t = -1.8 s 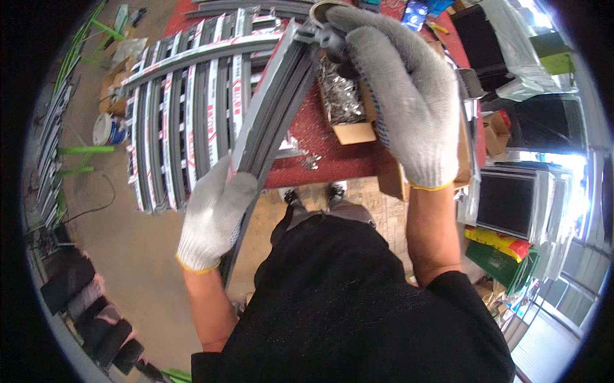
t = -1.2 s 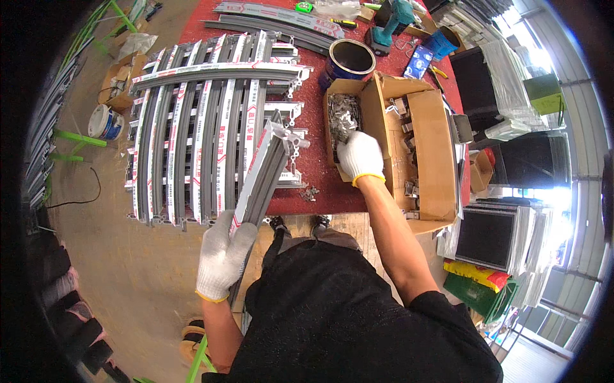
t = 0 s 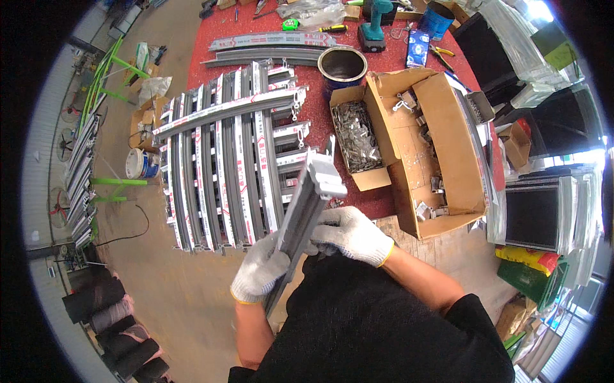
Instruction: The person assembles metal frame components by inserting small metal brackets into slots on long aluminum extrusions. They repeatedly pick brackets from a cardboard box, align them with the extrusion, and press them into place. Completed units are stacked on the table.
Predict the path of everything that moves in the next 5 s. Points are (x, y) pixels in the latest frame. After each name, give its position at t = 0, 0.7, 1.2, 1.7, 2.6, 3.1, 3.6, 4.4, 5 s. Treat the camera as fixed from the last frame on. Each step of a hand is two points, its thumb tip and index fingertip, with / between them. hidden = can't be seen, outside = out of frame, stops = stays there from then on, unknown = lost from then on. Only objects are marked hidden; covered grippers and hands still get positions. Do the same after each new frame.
grey aluminum extrusion with printed film: (296, 230) (281, 234) (276, 237) (296, 229) (303, 225) (310, 221) (282, 229) (278, 240) (298, 241)
small flat metal bracket: (304, 230) (308, 232) (327, 202) (353, 159) (345, 166) (350, 158) hidden hidden hidden
metal corner connector: (327, 180) (287, 169) (283, 183) (338, 197) (353, 197) (363, 184) (311, 180) (303, 191) (336, 205)
left hand: (285, 255)/(303, 239) (272, 257)/(301, 240) (269, 267)/(289, 241) (291, 262)/(279, 235) (300, 264)/(285, 238) (302, 259)/(289, 233) (283, 259)/(271, 245) (278, 267)/(269, 254) (297, 272)/(284, 254)
right hand: (311, 230)/(307, 235) (316, 240)/(307, 238) (336, 199)/(329, 203) (364, 161)/(364, 148) (359, 170)/(355, 155) (366, 165)/(360, 153) (349, 215)/(347, 208) (330, 192)/(336, 192) (367, 201)/(358, 193)

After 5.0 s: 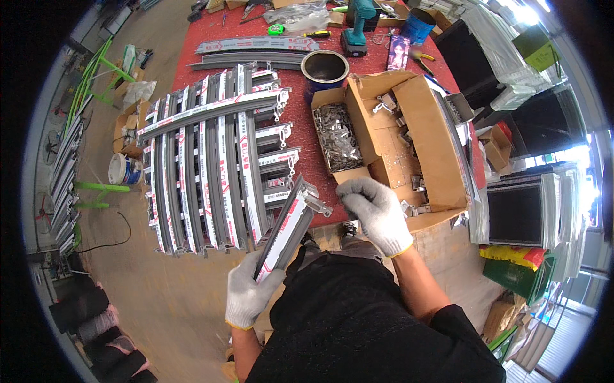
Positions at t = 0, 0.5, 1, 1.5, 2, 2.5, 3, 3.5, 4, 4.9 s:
grey aluminum extrusion with printed film: (281, 241) (296, 246) (296, 249) (299, 252) (285, 220) (200, 153) (258, 236) (307, 261) (294, 230) (289, 228)
metal corner connector: (318, 204) (343, 217) (346, 225) (349, 227) (330, 182) hidden hidden hidden hidden hidden
left hand: (281, 273)/(267, 255) (292, 279)/(275, 258) (293, 281)/(276, 260) (291, 287)/(280, 261) (281, 260)/(266, 242) (174, 119)/(193, 131) (216, 260)/(214, 247) (306, 269)/(294, 258) (284, 255)/(279, 259) (282, 254)/(280, 256)
right hand: (349, 199)/(340, 191) (344, 185)/(339, 180) (344, 191)/(340, 184) (338, 185)/(324, 190) (356, 150)/(314, 164) (267, 241)/(268, 198) (313, 241)/(308, 227) (315, 260)/(309, 245) (387, 209)/(380, 197) (380, 164)/(382, 155)

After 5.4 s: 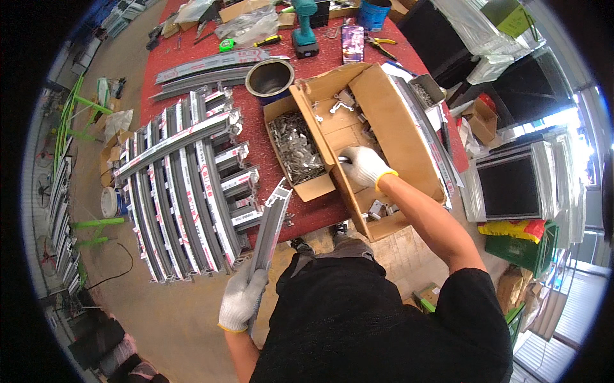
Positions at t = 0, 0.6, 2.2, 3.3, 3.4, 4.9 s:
grey aluminum extrusion with printed film: (264, 247) (274, 241) (263, 231) (237, 247) (236, 247) (239, 253)
metal corner connector: (343, 160) (354, 144) hidden (233, 191) (232, 191) (228, 184)
left hand: (262, 272)/(260, 269) (271, 266)/(267, 262) (261, 265)/(254, 258) (240, 272)/(240, 272) (240, 272)/(241, 273) (233, 271)/(256, 276)
right hand: (342, 163)/(342, 160) (352, 153)/(347, 131) (282, 142)/(284, 142) (306, 165)/(304, 156) (304, 158)/(303, 150) (265, 244)/(258, 240)

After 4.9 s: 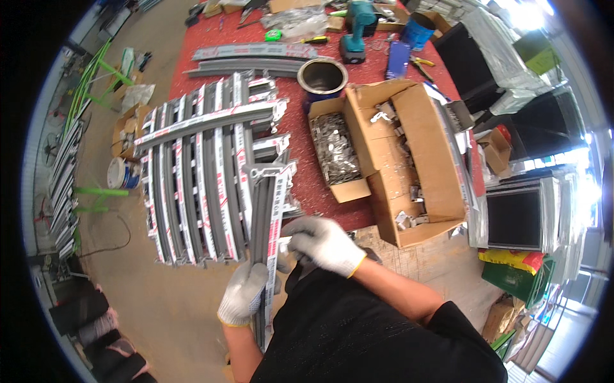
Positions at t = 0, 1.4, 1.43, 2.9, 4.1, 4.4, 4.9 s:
grey aluminum extrusion with printed film: (266, 244) (284, 251) (284, 252) (286, 244) (266, 251) (260, 253) (265, 254)
metal corner connector: (266, 172) (296, 194) (296, 194) (297, 190) (273, 187) (266, 190) (272, 196)
small flat metal bracket: (284, 245) (329, 176) (329, 178) (323, 178) hidden hidden hidden
left hand: (259, 262)/(279, 270) (278, 281)/(288, 276) (279, 281)/(289, 276) (279, 272)/(283, 272) (259, 270)/(273, 275) stops
right hand: (294, 239)/(286, 234) (345, 171)/(334, 166) (343, 171)/(332, 165) (343, 190)/(326, 173) (326, 225)/(325, 220) (309, 224)/(310, 219) (312, 226)/(314, 223)

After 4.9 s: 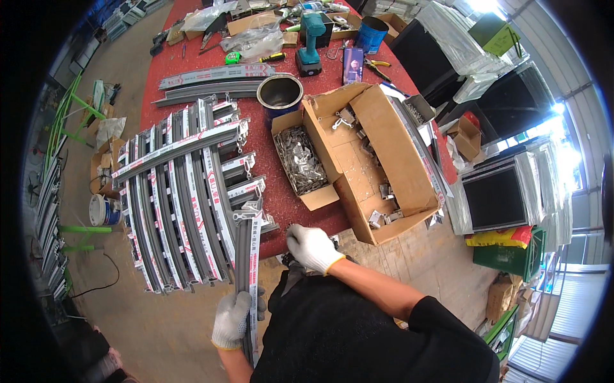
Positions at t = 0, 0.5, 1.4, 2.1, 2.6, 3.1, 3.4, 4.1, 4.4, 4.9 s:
grey aluminum extrusion with printed film: (248, 271) (260, 269) (272, 270) (274, 269) (270, 272) (261, 264) (267, 244) (219, 229) (190, 200) (183, 185)
metal corner connector: (246, 214) (264, 210) (279, 217) (288, 222) (279, 224) (269, 204) (283, 189) hidden hidden hidden
left hand: (244, 289)/(259, 293) (255, 292)/(268, 292) (265, 298)/(275, 304) (262, 298)/(266, 305) (260, 299)/(269, 303) (256, 285)/(265, 286) (258, 289)/(243, 268) (201, 249)/(198, 231) (174, 215)/(172, 196) (171, 193)/(173, 181)
right hand: (290, 238)/(292, 236) (318, 212)/(309, 208) (316, 193)/(306, 192) (318, 199)/(310, 195) (309, 199)/(294, 202) (266, 255)/(263, 247) (267, 236)/(269, 236) (283, 228)/(278, 227) (288, 238)/(283, 237) (280, 239)/(277, 237)

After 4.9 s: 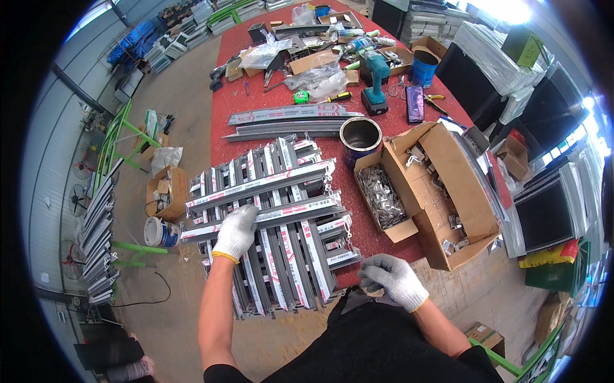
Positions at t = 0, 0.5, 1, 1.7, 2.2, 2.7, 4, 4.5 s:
grey aluminum extrusion with printed film: (288, 125) (288, 125) (288, 125) (288, 125) (283, 125) (287, 123) (342, 294) (348, 287)
left hand: (252, 224)/(255, 214) (253, 220)/(255, 208) (251, 224)/(245, 206) (252, 268)/(233, 256) (263, 276)/(244, 267) (264, 283)/(245, 276) (342, 304)/(325, 285) (341, 313)/(328, 303)
right hand: (367, 269)/(362, 267) (359, 247)/(356, 243) (318, 105)/(319, 104) (312, 115)/(314, 116) (317, 142)/(316, 137) (297, 132)/(302, 130) (357, 289)/(350, 274) (462, 216)/(456, 209)

